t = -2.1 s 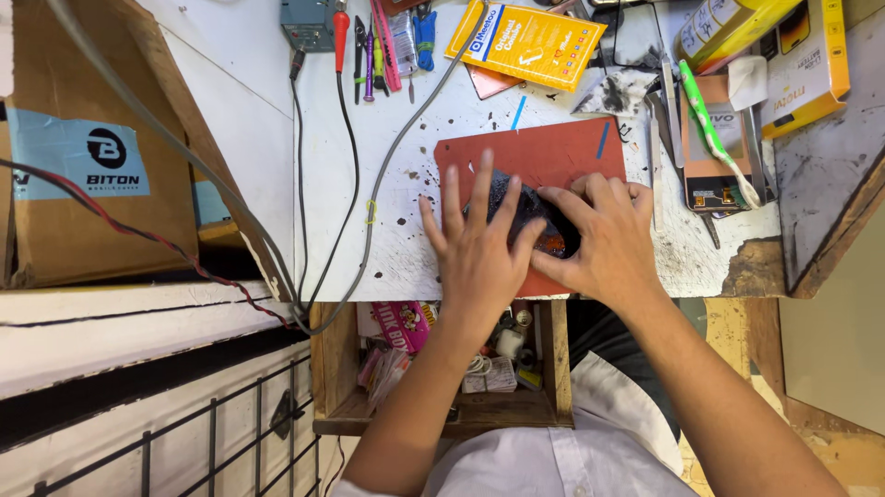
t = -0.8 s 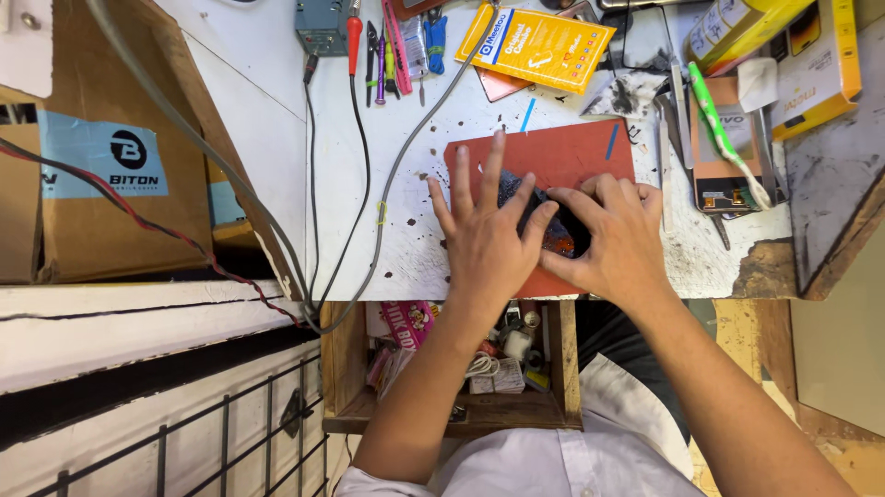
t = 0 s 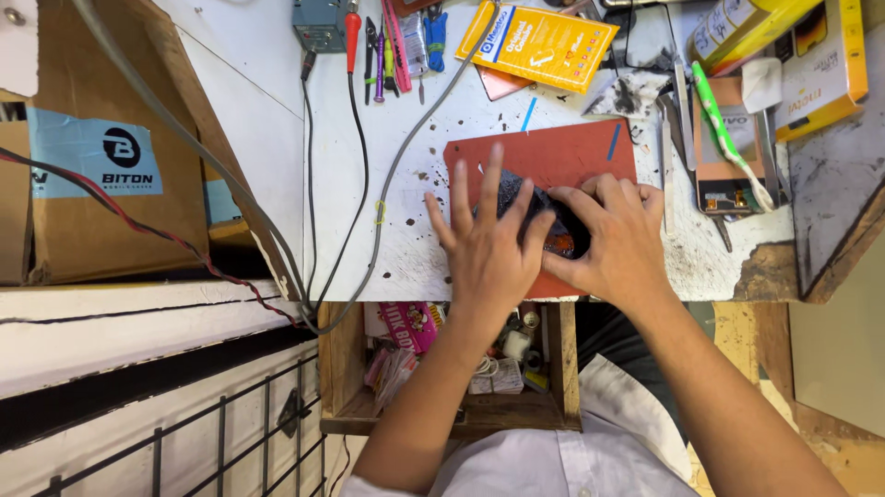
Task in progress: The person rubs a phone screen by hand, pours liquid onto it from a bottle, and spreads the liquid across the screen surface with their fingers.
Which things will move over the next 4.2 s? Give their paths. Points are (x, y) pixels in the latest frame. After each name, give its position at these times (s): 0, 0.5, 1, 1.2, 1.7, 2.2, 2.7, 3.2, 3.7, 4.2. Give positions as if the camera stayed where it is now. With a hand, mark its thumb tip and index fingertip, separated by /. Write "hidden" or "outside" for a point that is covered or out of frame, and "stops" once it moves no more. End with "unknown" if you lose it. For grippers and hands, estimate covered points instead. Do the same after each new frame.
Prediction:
left hand: (548, 220)/(527, 194) (508, 233)/(506, 188) (466, 229)/(428, 201) (444, 239)/(412, 218) (555, 219)/(537, 188) (559, 215)/(532, 176) (549, 220)/(526, 184) (397, 151)/(488, 73) (412, 175)/(482, 131) (445, 227)/(471, 189)
right hand: (539, 253)/(555, 194) (533, 261)/(557, 193) (535, 263)/(557, 194) (534, 261)/(555, 194) (541, 255)/(557, 192) (544, 255)/(558, 194) (539, 263)/(558, 197) (532, 263)/(555, 196) (527, 268)/(555, 196) (533, 256)/(583, 192)

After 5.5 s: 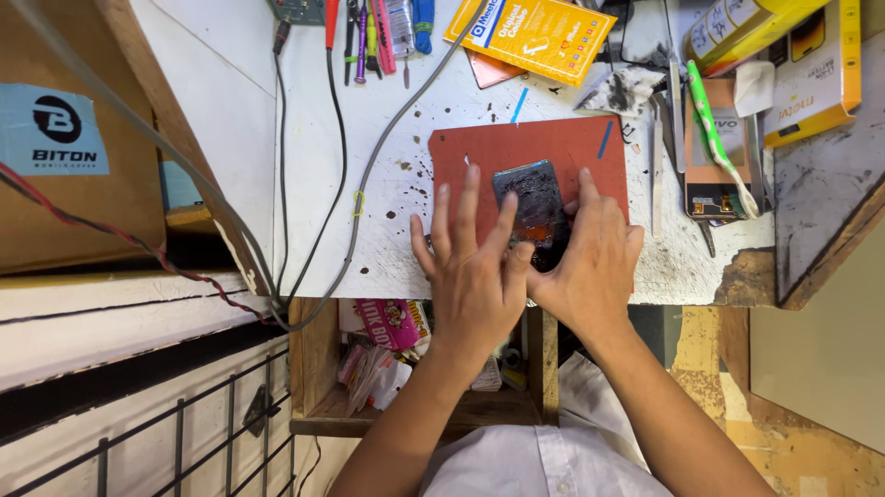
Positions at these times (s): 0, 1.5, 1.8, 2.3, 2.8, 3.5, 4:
left hand: (534, 245)/(515, 201) (538, 245)/(520, 209) (539, 243)/(522, 204) (533, 231)/(522, 201) (531, 221)/(528, 198) (506, 221)/(510, 194) (431, 225)/(415, 188)
right hand: (514, 251)/(587, 174) (522, 250)/(538, 197) (518, 249)/(539, 198) (520, 243)/(539, 197) (516, 249)/(537, 198) (509, 255)/(539, 200) (508, 257)/(539, 205)

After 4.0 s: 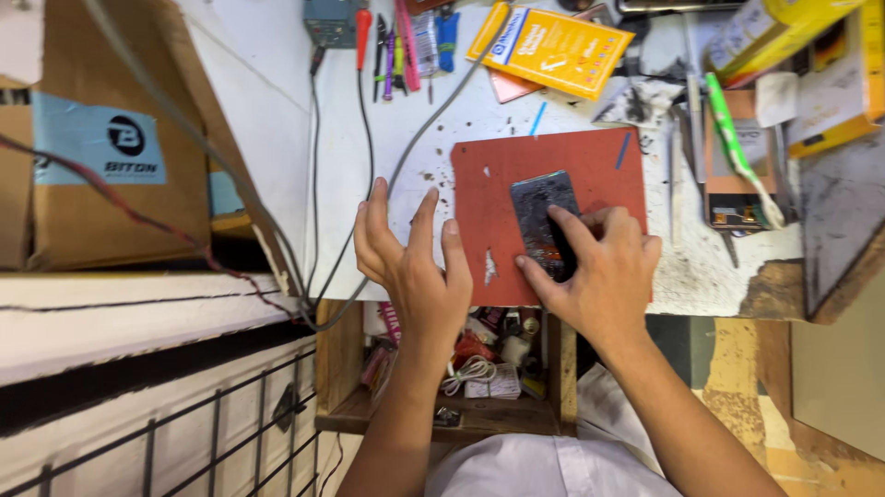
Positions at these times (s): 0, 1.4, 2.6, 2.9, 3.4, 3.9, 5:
left hand: (449, 229)/(435, 194) (438, 265)/(427, 263) (545, 261)/(521, 227) (546, 255)/(529, 213) (556, 232)/(543, 194) (552, 218)/(550, 182) (532, 212)/(546, 202)
right hand: (523, 263)/(554, 213) (518, 262)/(551, 212) (527, 264)/(552, 209) (534, 260)/(551, 207) (536, 252)/(552, 208) (541, 262)/(553, 208) (528, 263)/(554, 210)

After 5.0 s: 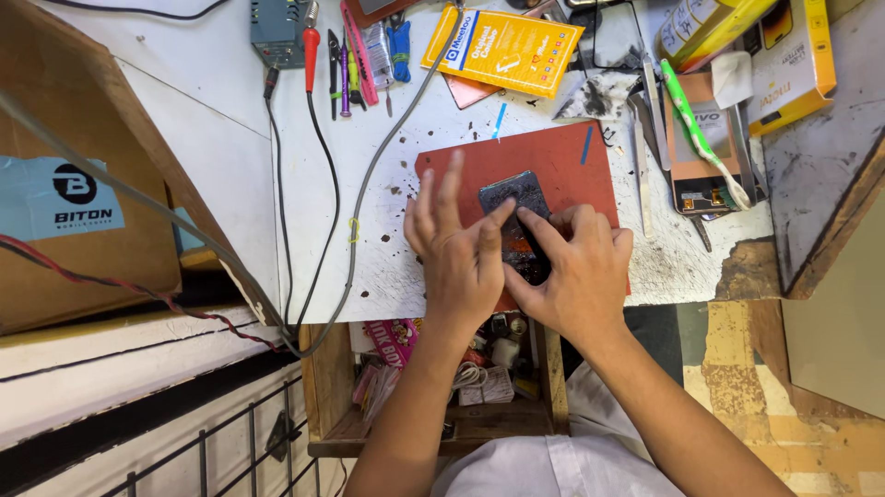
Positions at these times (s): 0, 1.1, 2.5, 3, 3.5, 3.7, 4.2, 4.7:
black phone screen: (521, 229) (524, 229) (515, 241) (508, 243) stops
left hand: (499, 217)/(516, 203) (516, 210)/(526, 201) (468, 255)/(484, 240) (488, 251)/(483, 237) (517, 255)/(480, 217) (506, 244)/(476, 205) (510, 263)/(480, 230) (498, 260)/(466, 226)
right hand: (505, 267)/(524, 211) (507, 264)/(527, 210) (536, 282)/(504, 228) (502, 279)/(511, 207) stops

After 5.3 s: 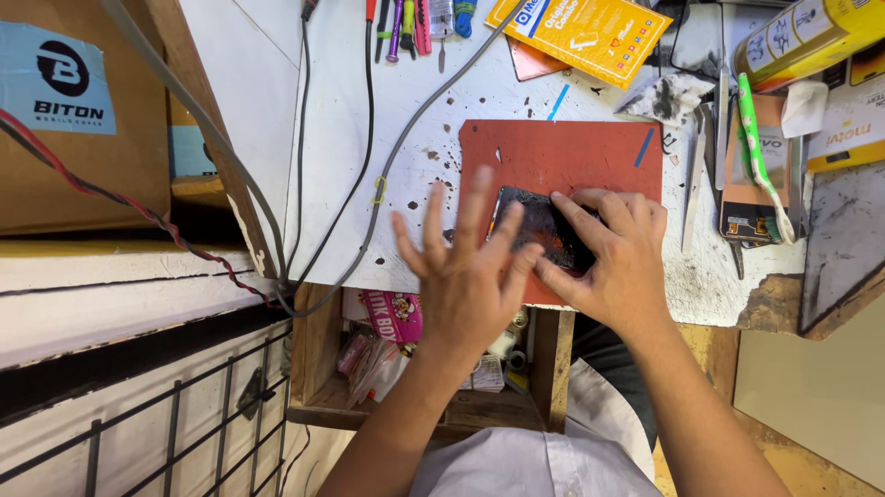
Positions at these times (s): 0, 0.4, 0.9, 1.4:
left hand: (536, 246)/(516, 211) (542, 227)/(524, 193) (566, 238)/(545, 198) (573, 243)/(540, 193)
right hand: (539, 265)/(558, 197) (540, 264)/(560, 196) (547, 258)/(573, 176) (551, 257)/(573, 174)

